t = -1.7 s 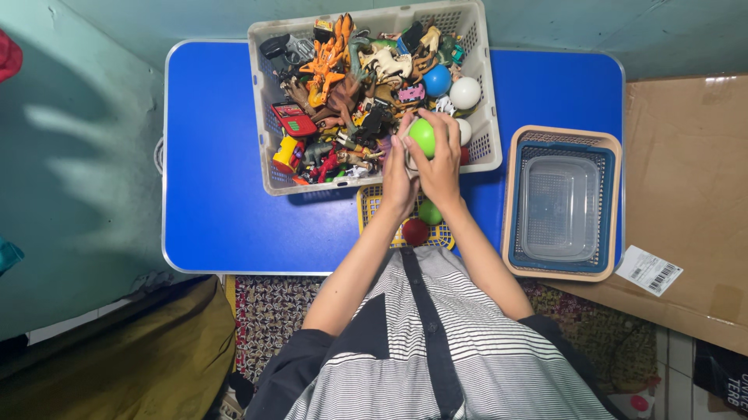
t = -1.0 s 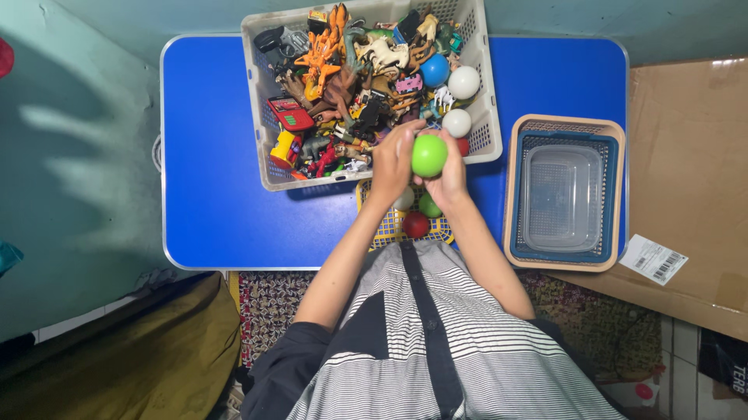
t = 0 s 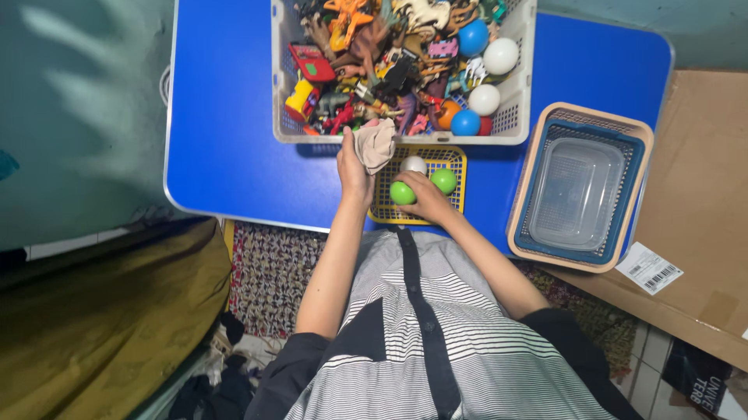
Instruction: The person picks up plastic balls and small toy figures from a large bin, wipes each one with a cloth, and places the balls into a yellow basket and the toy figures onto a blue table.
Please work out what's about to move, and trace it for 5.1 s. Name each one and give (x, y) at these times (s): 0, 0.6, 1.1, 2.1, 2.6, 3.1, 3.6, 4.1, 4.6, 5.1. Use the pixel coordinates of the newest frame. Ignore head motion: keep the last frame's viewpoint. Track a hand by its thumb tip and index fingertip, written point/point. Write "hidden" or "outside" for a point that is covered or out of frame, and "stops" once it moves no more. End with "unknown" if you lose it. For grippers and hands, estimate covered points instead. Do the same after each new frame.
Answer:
beige cloth: (375, 145) (372, 153) (376, 142) (412, 129) (407, 132) (402, 136) (411, 143) (418, 136) (416, 158) (408, 155)
green plastic ball: (403, 191) (397, 206) stops
blue plastic ball: (465, 123) (456, 122) (459, 93) (422, 151) (418, 155) (415, 160) (412, 164) (421, 161) (432, 161) (429, 162)
left hand: (345, 128)/(375, 120) (339, 141)/(372, 128) (343, 131)/(374, 116) (395, 122)/(431, 116) (418, 132)/(428, 119) (389, 128)/(403, 118) (395, 140)/(414, 142) (404, 138)/(419, 129) (426, 150)/(429, 136) (417, 141)/(427, 134)
right hand: (399, 211)/(395, 180) (457, 119)/(459, 104) (450, 101)/(458, 78) (417, 149)/(424, 126) (407, 155)/(426, 133) (393, 205)/(399, 177) (402, 184)/(423, 153) (422, 178)/(436, 144) (433, 173)/(441, 149) (446, 167)/(431, 154)

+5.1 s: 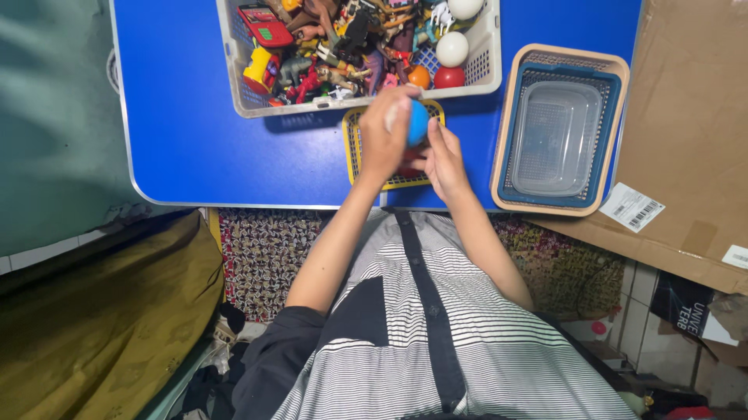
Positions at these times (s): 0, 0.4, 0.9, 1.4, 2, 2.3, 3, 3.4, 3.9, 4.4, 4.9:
beige cloth: (392, 117) (375, 105) (385, 75) (385, 83) (346, 95) (349, 89) outside (401, 10) (408, 35) (397, 32) (415, 31)
blue plastic ball: (414, 121) (397, 116) (399, 111) (382, 125) (368, 137) stops
white plastic ball: (452, 49) (452, 49) (452, 49) (452, 49) (452, 49) (445, 51) (419, 6) (425, 43) (416, 32) (413, 33) (436, 42)
left hand: (399, 100)/(409, 92) (387, 89)/(400, 86) (393, 98)/(392, 73) (414, 120)/(415, 100) (303, 92)/(321, 65) (321, 84)/(333, 59) outside outside (415, 16)/(412, 0) (399, 7)/outside (422, 9)/outside
right hand: (432, 125)/(415, 114) (401, 137)/(422, 98) (417, 110)/(405, 94) (399, 118)/(411, 83) (380, 157)/(372, 125) (437, 51)/(442, 34) outside (433, 32)/(424, 16) (435, 26)/(423, 21) (438, 36)/(417, 28) (477, 18)/(438, 2)

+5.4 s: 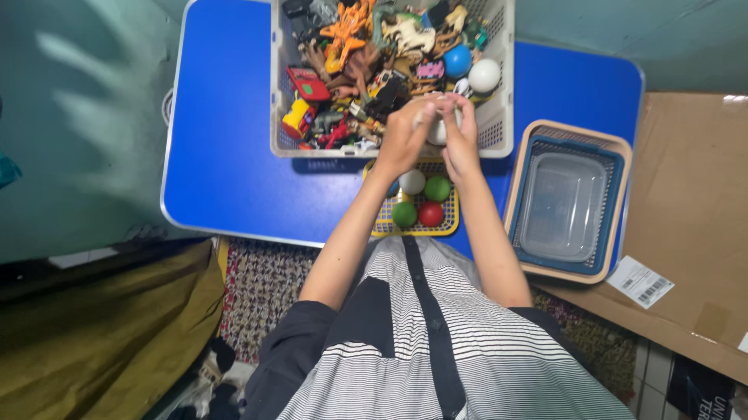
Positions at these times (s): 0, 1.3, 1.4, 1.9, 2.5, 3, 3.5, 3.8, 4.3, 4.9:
beige cloth: (423, 115) (372, 136) (369, 135) (371, 129) (434, 138) (403, 113) (401, 112) (410, 114) (418, 114) (396, 126)
white plastic ball: (441, 127) (388, 208) stops
red plastic ball: hidden (454, 129) (454, 131) (460, 112) (445, 119) (426, 128) (428, 119) (432, 123) (437, 124) (419, 197)
left hand: (432, 104)/(444, 97) (340, 124)/(357, 108) (341, 124)/(358, 108) (346, 120)/(362, 105) (444, 124)/(448, 103) (404, 108)/(424, 106) (415, 98)/(422, 93) (420, 104)/(427, 94) (438, 108)/(436, 99) (400, 110)/(416, 108)
right hand: (451, 108)/(447, 100) (455, 126)/(450, 117) (459, 131)/(454, 115) (463, 111)/(457, 97) (452, 114)/(445, 108) (441, 133)/(456, 107) (429, 139)/(441, 108) (436, 133)/(428, 122) (450, 129)/(431, 123) (423, 219)/(417, 188)

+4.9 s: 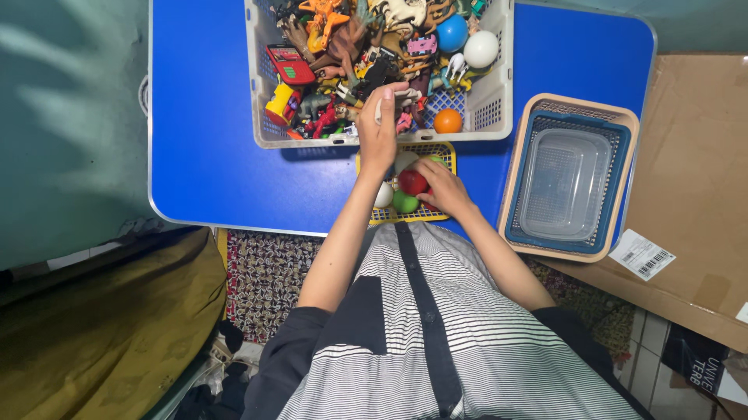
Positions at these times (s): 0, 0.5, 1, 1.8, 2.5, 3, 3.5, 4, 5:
beige cloth: (383, 107) (384, 106) (385, 108) (399, 103) (381, 101) (394, 98) (409, 107) (370, 103) (373, 100)
white plastic ball: (480, 49) (480, 49) (469, 58) (417, 113) (416, 107) (419, 104) (424, 111) (397, 180) (395, 185)
left hand: (386, 91)/(404, 87) (368, 92)/(390, 89) (371, 95)/(384, 87) (420, 91)/(422, 82) (394, 82)/(409, 77) (416, 86)/(416, 78) (441, 110)/(421, 87) (384, 88)/(383, 84) (355, 86)/(372, 74)
right hand: (419, 200)/(412, 169) (464, 112)/(472, 95) (458, 79)/(478, 41) (412, 139)/(432, 95) (425, 117)/(441, 80) (410, 131)/(434, 84) (419, 126)/(440, 98) (401, 198)/(393, 168) (444, 145)/(443, 117)

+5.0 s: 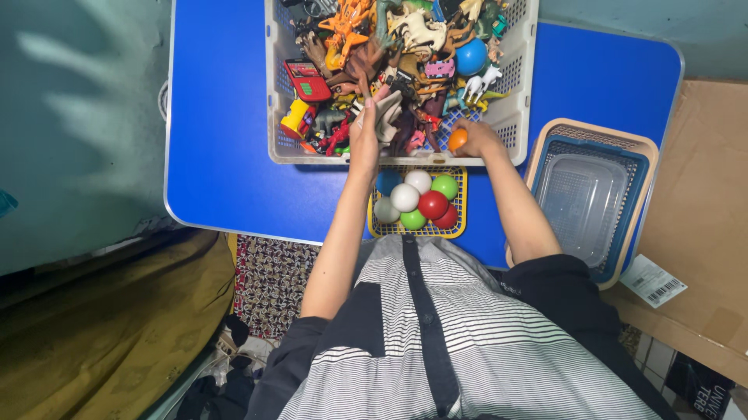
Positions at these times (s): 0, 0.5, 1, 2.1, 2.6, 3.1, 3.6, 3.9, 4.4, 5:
beige cloth: (386, 114) (423, 103) (418, 122) (412, 126) (382, 132) (387, 135) (398, 127) (390, 111) (404, 125) (389, 118)
orange plastic ball: (459, 140) (428, 126) (435, 135) (428, 143) (442, 179) (438, 175) (436, 168) stops
blue plastic ball: (471, 57) (471, 57) (471, 57) (471, 57) (471, 57) (471, 57) (466, 54) (455, 73) (425, 132) (412, 121)
left hand: (368, 101)/(386, 89) (405, 96)/(427, 89) (437, 109)/(435, 110) (444, 131)/(428, 115) (390, 119)/(400, 123) (386, 121)/(401, 123) (377, 105)/(398, 97) (362, 92)/(393, 83) (420, 109)/(434, 108) (418, 108)/(417, 94)
right hand: (454, 157)/(455, 130) (418, 153)/(432, 113) (451, 123)/(426, 138) (431, 161)/(447, 135) (442, 192)/(457, 169) (446, 179)/(459, 171) (455, 70)/(479, 31) (440, 96)/(493, 63) (432, 123)/(426, 127) (422, 139)/(433, 120)

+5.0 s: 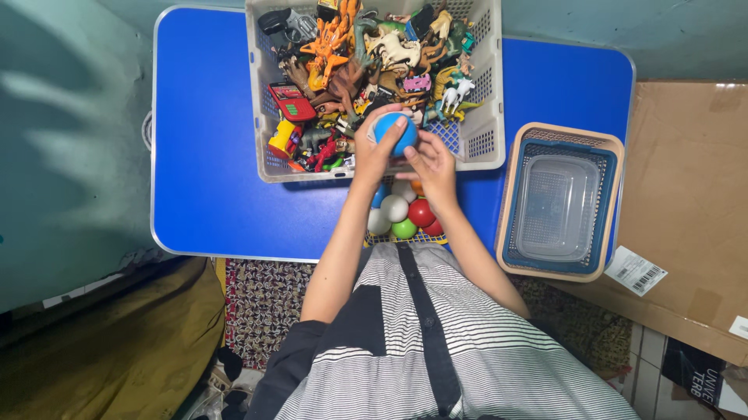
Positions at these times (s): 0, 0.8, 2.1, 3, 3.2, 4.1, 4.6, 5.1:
beige cloth: (373, 132) (388, 134) (395, 141) (333, 202) (352, 210) (400, 207) (451, 197) (501, 141)
green plastic ball: (404, 226) (404, 226) (404, 226) (404, 226) (404, 226) (445, 228) (499, 230) (563, 178)
blue plastic ball: (380, 195) (380, 195) (380, 195) (380, 195) (380, 195) (428, 187) (496, 182) (568, 123)
white plastic ball: (378, 220) (378, 220) (378, 220) (378, 220) (378, 220) (420, 218) (478, 216) (546, 161)
red plastic ball: (422, 212) (422, 212) (422, 212) hidden hidden hidden (523, 227) (597, 169)
white plastic ball: (394, 208) (394, 208) (394, 208) (394, 208) (394, 208) (440, 209) (504, 209) (574, 151)
orange plastic ball: (418, 186) (418, 186) (418, 186) (418, 186) (418, 186) (504, 190) (560, 194) (663, 122)
blue plastic ball: (395, 133) (409, 144) (415, 145) (388, 179) (391, 179) (451, 178) (530, 177) (616, 107)
yellow plastic basket: (406, 210) (406, 210) (406, 210) (406, 210) (403, 203) (453, 208) (508, 208) (575, 151)
left hand: (400, 121)/(398, 108) (412, 126)/(412, 119) (424, 133)/(419, 122) (348, 198)/(339, 198) (365, 212)/(354, 207) (405, 210)/(403, 199) (455, 200)/(458, 190) (501, 148)/(506, 134)
right hand: (407, 149)/(415, 132) (400, 168)/(418, 129) (407, 166)/(425, 131) (386, 197)/(401, 171) (387, 195)/(404, 170) (442, 197)/(461, 172) (514, 190)/(540, 167) (603, 126)/(632, 97)

